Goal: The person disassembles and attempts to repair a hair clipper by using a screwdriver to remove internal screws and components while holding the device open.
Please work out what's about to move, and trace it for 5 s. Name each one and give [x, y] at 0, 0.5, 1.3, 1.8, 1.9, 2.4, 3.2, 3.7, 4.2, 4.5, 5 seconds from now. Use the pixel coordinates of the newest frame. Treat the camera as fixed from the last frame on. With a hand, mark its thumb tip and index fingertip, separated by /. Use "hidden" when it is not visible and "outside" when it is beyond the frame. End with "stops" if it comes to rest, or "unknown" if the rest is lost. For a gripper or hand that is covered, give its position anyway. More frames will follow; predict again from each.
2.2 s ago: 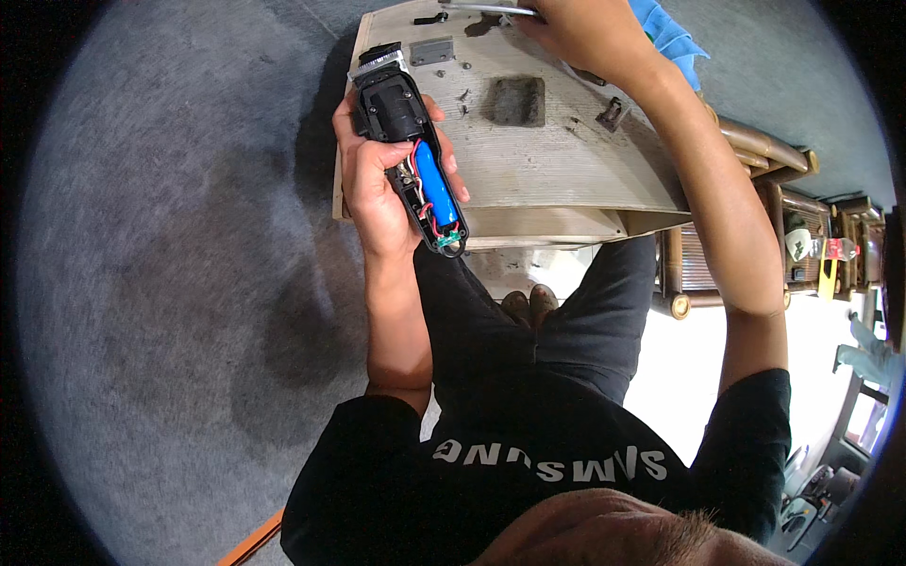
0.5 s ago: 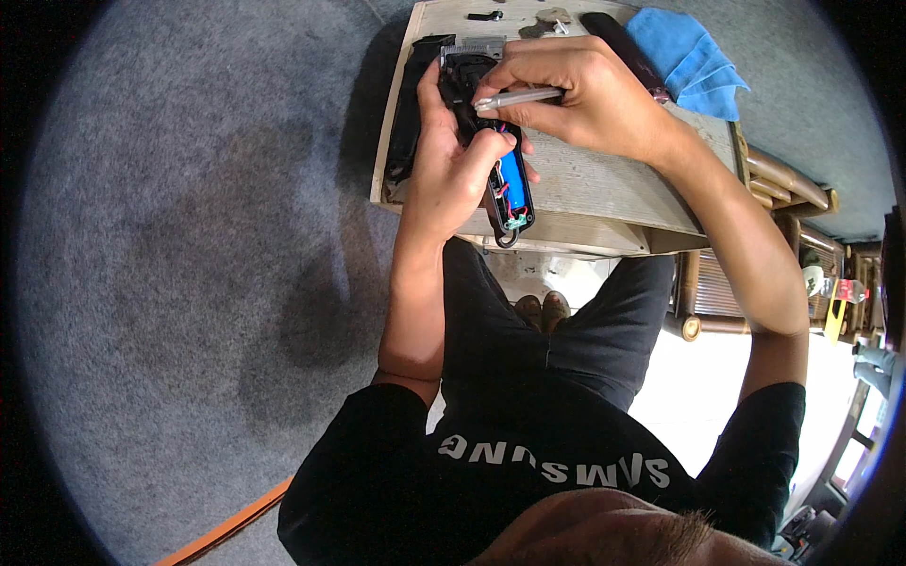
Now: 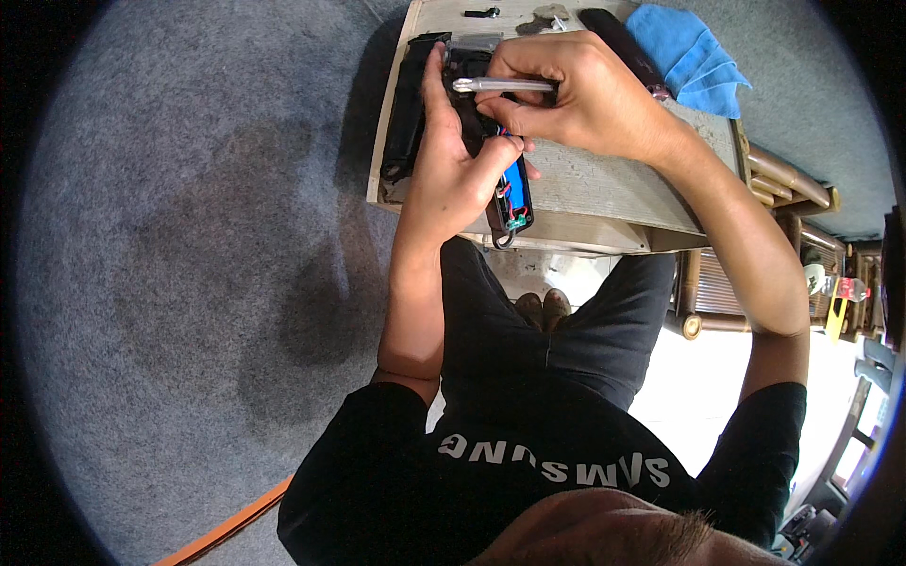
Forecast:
opened black hair clipper with blue battery: [495, 139] [494, 138] [494, 141] [495, 143] [496, 144] [510, 148] stops
green-handled screwdriver: [549, 86] [552, 76] [558, 89] [562, 85] [567, 73] [575, 87] [599, 97] [595, 95] [595, 98] [591, 99] [613, 69]
left hand: [512, 142]/[442, 53] [514, 147]/[452, 53] [482, 120]/[453, 50] [488, 121]/[454, 53] [492, 126]/[466, 58] [522, 115]/[460, 50] [520, 118]/[464, 54] [517, 118]/[464, 52] stops
right hand: [500, 114]/[503, 98] [495, 117]/[502, 106] [496, 111]/[492, 91] [498, 98]/[491, 81] [501, 82]/[500, 68] [570, 79]/[591, 56] [587, 114]/[600, 87] [586, 111]/[596, 85] [595, 106]/[603, 90] [587, 105]/[582, 80] [584, 91]/[562, 71]

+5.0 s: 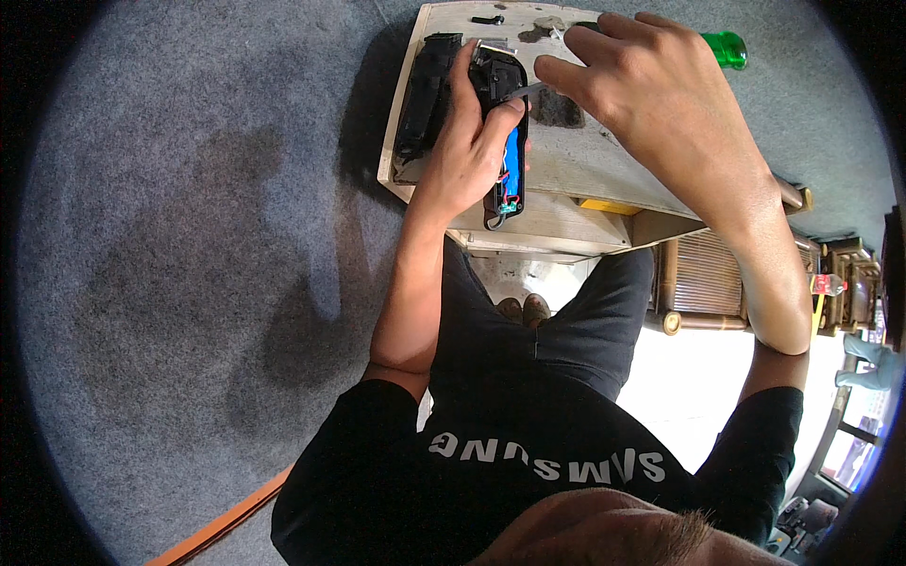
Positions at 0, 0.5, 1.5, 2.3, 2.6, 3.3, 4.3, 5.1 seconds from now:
green-handled screwdriver: [612, 65] [627, 78] [627, 81] [636, 90] [649, 122] [589, 363] [647, 121] [640, 134]
left hand: [516, 107]/[471, 50] [518, 110]/[476, 55] [518, 110]/[473, 58] [523, 112]/[475, 48] [525, 111]/[477, 56] [514, 111]/[483, 51] [514, 109]/[488, 43] [528, 130]/[505, 49]
right hand: [586, 82]/[568, 65] [589, 84]/[553, 67] [572, 96]/[541, 78] [554, 104]/[553, 99] [566, 103]/[562, 93] [597, 366]/[575, 366] [699, 134]/[686, 127] [711, 128]/[691, 137]

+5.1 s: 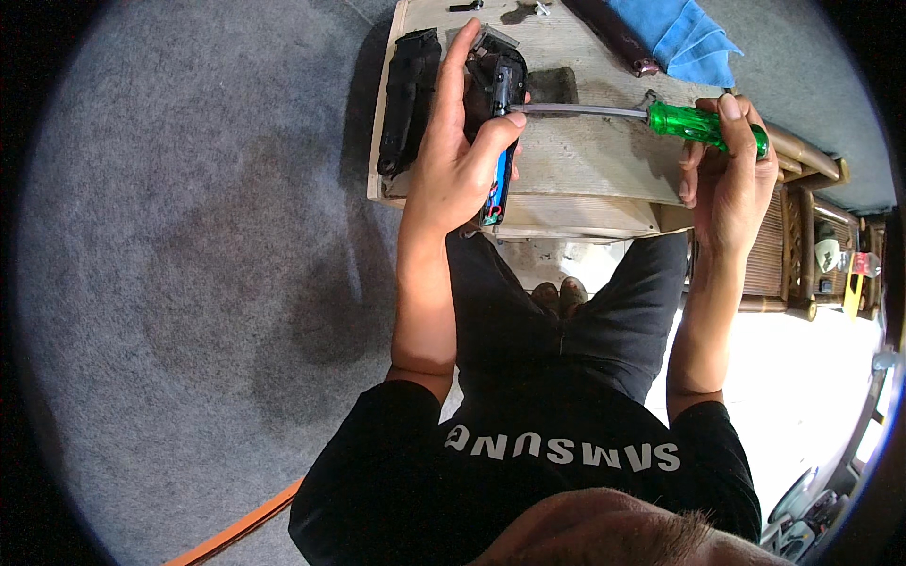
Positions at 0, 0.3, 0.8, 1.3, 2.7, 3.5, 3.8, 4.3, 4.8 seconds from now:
green-handled screwdriver: [644, 115] [641, 115] [634, 114] stops
left hand: [515, 125]/[478, 38] [515, 125]/[476, 38] [504, 123]/[467, 29] [506, 120]/[463, 38] stops
right hand: [726, 101]/[705, 113] [728, 104]/[699, 108] [723, 110]/[703, 105] [749, 131]/[722, 108] [740, 145]/[713, 111] [758, 139]/[722, 101] [746, 140]/[717, 103] [735, 143]/[717, 112] [749, 149]/[721, 118]

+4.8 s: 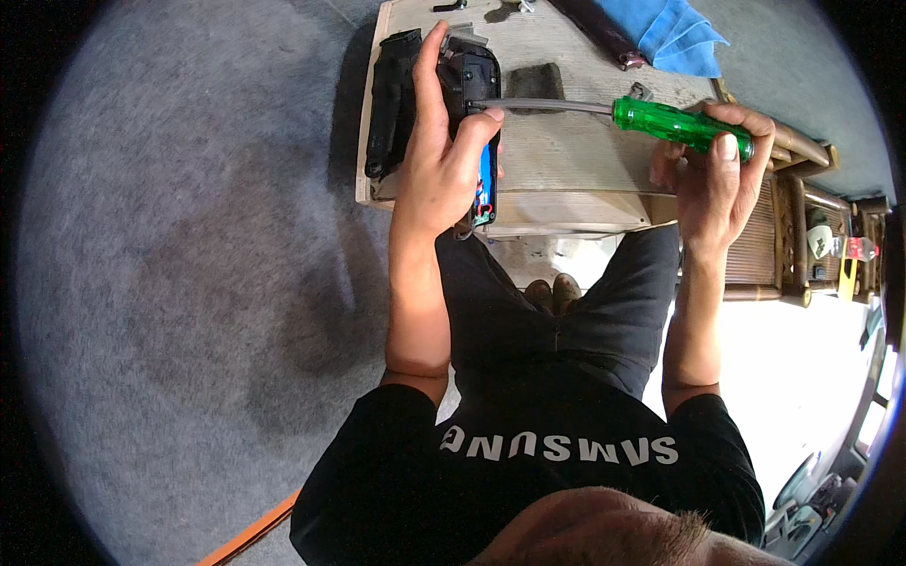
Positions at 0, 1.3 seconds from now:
left hand: [488, 117]/[443, 38] [511, 119]/[467, 28]
right hand: [738, 136]/[708, 107] [677, 168]/[696, 104]

